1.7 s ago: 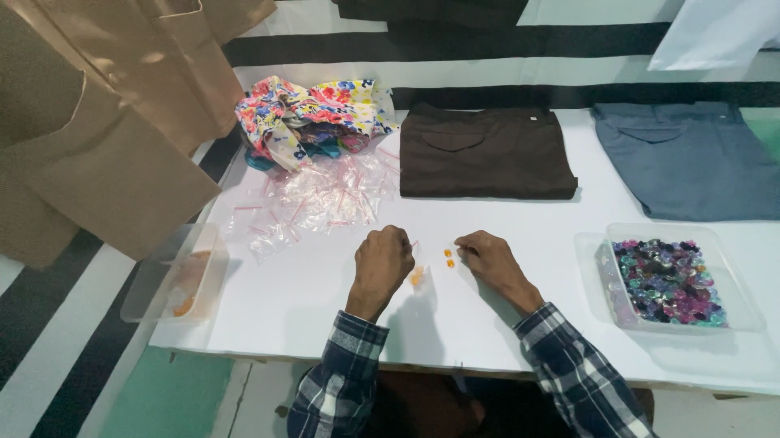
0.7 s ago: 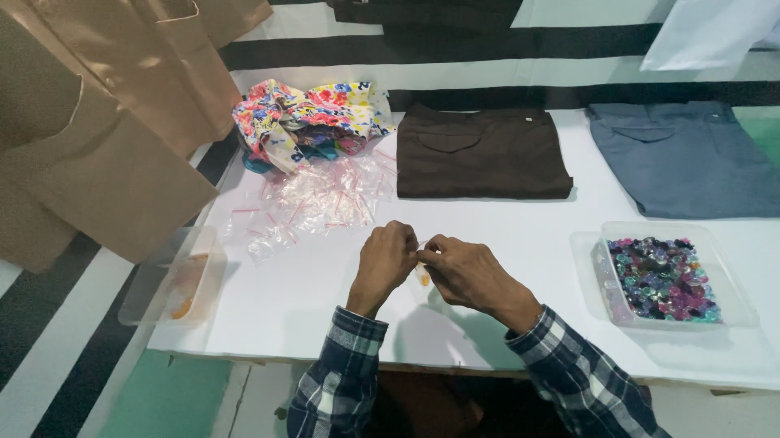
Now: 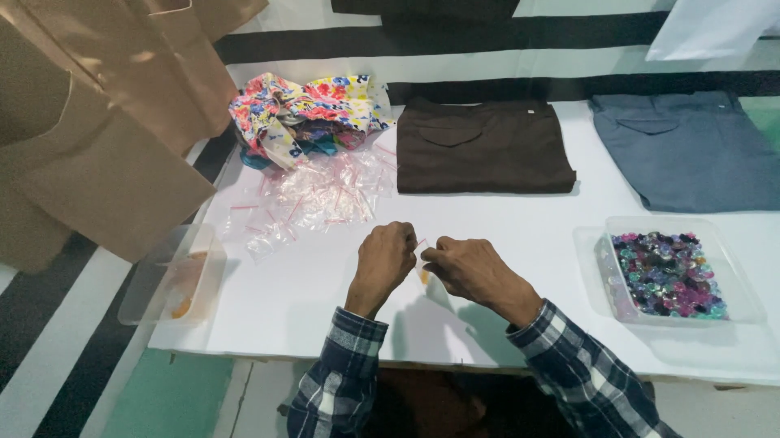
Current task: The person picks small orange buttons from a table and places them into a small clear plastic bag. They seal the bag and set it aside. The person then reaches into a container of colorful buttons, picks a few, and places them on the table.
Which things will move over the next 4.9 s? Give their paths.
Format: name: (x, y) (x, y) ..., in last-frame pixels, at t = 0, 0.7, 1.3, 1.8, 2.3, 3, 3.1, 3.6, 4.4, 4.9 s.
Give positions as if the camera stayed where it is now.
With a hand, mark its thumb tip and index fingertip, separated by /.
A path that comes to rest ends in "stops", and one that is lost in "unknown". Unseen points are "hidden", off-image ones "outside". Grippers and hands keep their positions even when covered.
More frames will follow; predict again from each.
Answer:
left hand: (407, 250)/(411, 248) (395, 252)/(397, 251) (406, 255)/(410, 248) (405, 256)/(408, 249) (390, 253)/(395, 247) (406, 254)/(412, 248) (408, 254)/(414, 247) stops
right hand: (433, 264)/(427, 258) (451, 265)/(449, 258) (428, 258)/(420, 250) (426, 257)/(417, 250) (444, 251)/(443, 240) (429, 251)/(426, 241) (427, 256)/(420, 247) (438, 262)/(428, 264) (441, 278)/(430, 259) (441, 263)/(439, 231)

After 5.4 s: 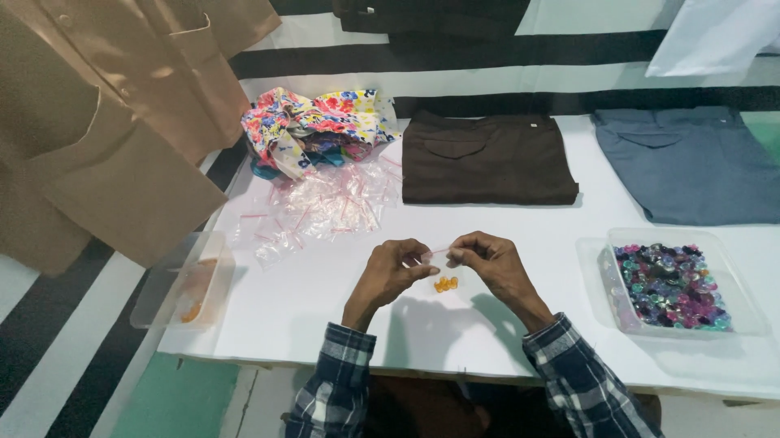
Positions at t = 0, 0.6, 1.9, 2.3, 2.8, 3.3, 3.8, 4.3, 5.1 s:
small clear zip bag: (444, 270) (442, 270) (441, 266) (444, 268) (447, 265) (443, 248) (440, 242) (438, 250) (442, 252)
left hand: (437, 272)/(431, 257) (441, 261)/(437, 256) (441, 254)/(441, 254) (442, 257)/(445, 255) (440, 251)/(441, 253) (427, 237)/(428, 241) (419, 242)/(422, 242) (445, 258)/(428, 240) (444, 257)/(433, 234)
right hand: (450, 254)/(446, 249) (443, 259)/(439, 251) (444, 254)/(440, 248) (449, 253)/(442, 250) (443, 248)/(438, 246) (452, 272)/(448, 252) (453, 246)/(447, 239) (453, 244)/(450, 241) (451, 254)/(447, 242)

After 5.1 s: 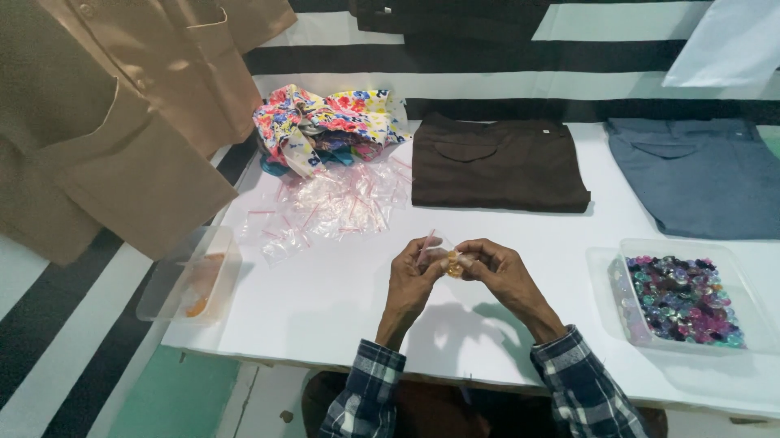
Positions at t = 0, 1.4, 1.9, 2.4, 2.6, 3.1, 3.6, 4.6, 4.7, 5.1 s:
small clear zip bag: (448, 258) (429, 258) (421, 263) (409, 262) (394, 258) (249, 271) (174, 283) hidden hidden hidden
left hand: (450, 263)/(440, 239) (425, 270)/(409, 253) (411, 264)/(403, 251) (396, 266)/(391, 255) (381, 261)/(372, 253) (236, 283)/(229, 278) (153, 298)/(149, 294) (200, 295)/(193, 301) (199, 299)/(194, 302) (201, 297)/(199, 297)
right hand: (458, 260)/(454, 248) (441, 260)/(443, 249) (434, 260)/(434, 259) (421, 258)/(423, 259) (408, 251)/(408, 250) (262, 253)/(266, 249) (191, 255)/(190, 251) (193, 272)/(184, 256) (195, 271)/(188, 260) (191, 275)/(191, 266)

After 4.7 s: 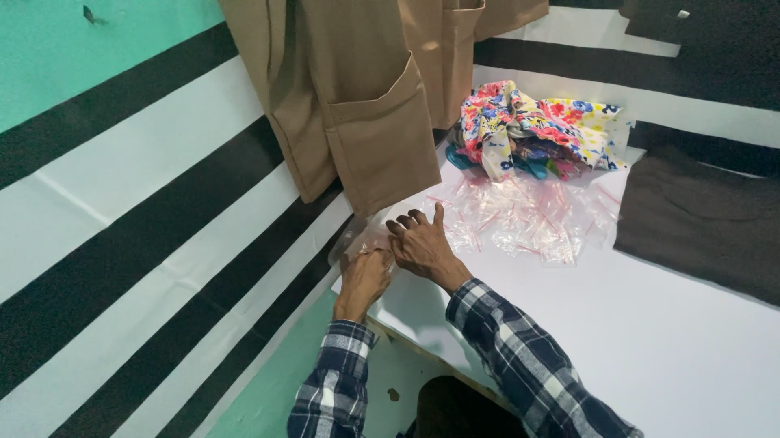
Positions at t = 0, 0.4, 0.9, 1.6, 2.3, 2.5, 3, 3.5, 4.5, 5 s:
left hand: (381, 265)/(376, 265) (391, 266)/(388, 265) (410, 250)/(413, 241) outside outside outside outside outside outside outside
right hand: (394, 240)/(388, 226) (389, 242)/(386, 232) (423, 238)/(423, 219) outside outside outside outside outside outside outside

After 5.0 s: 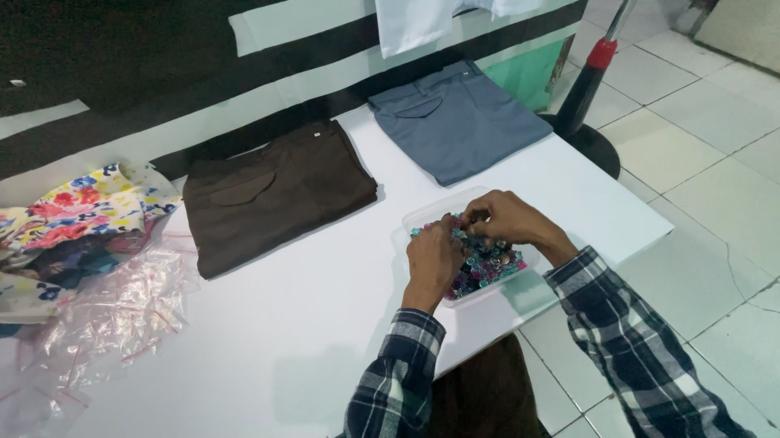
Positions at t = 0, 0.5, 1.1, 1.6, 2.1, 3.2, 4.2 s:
left hand: (454, 245)/(456, 227) (462, 236)/(464, 226) (472, 231)/(464, 216) (457, 230)/(463, 220) (449, 229)/(449, 221) (437, 225)/(437, 215) (459, 225)/(456, 210)
right hand: (471, 230)/(460, 228) (470, 223)/(462, 222) (466, 216)/(466, 223) (471, 224)/(463, 227) (483, 244)/(480, 242) (467, 223)/(462, 214) (463, 222)/(456, 201)

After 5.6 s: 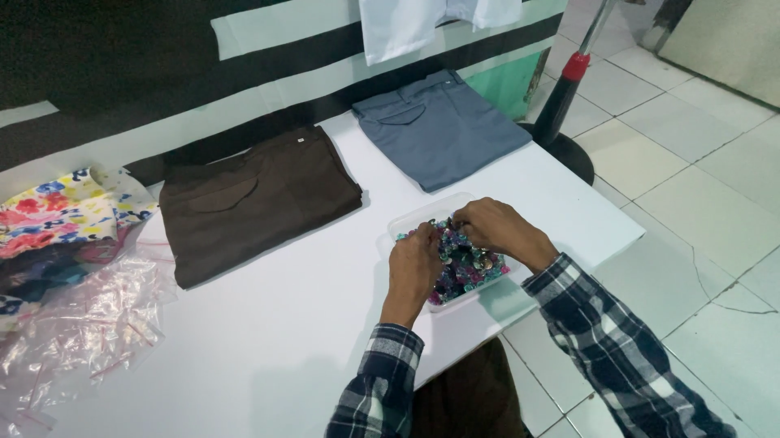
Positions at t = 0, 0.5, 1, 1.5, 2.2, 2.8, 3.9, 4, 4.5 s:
small orange button: hidden hidden (363, 245) (263, 316) (296, 297) stops
small orange button: hidden hidden (372, 238) hidden hidden (303, 289) stops
left hand: (432, 243)/(434, 238) (437, 237)/(438, 228) (364, 244)/(358, 237) (262, 318)/(259, 310) (294, 301)/(292, 293) (298, 303)/(288, 292) (428, 261)/(435, 247) (429, 261)/(437, 244) (433, 266)/(438, 257)
right hand: (466, 228)/(455, 226) (442, 239)/(434, 218) (378, 242)/(372, 233) (280, 304)/(278, 297) (300, 295)/(296, 286) (302, 295)/(298, 282) (456, 244)/(442, 238) (460, 246)/(447, 241) (467, 242)/(463, 236)

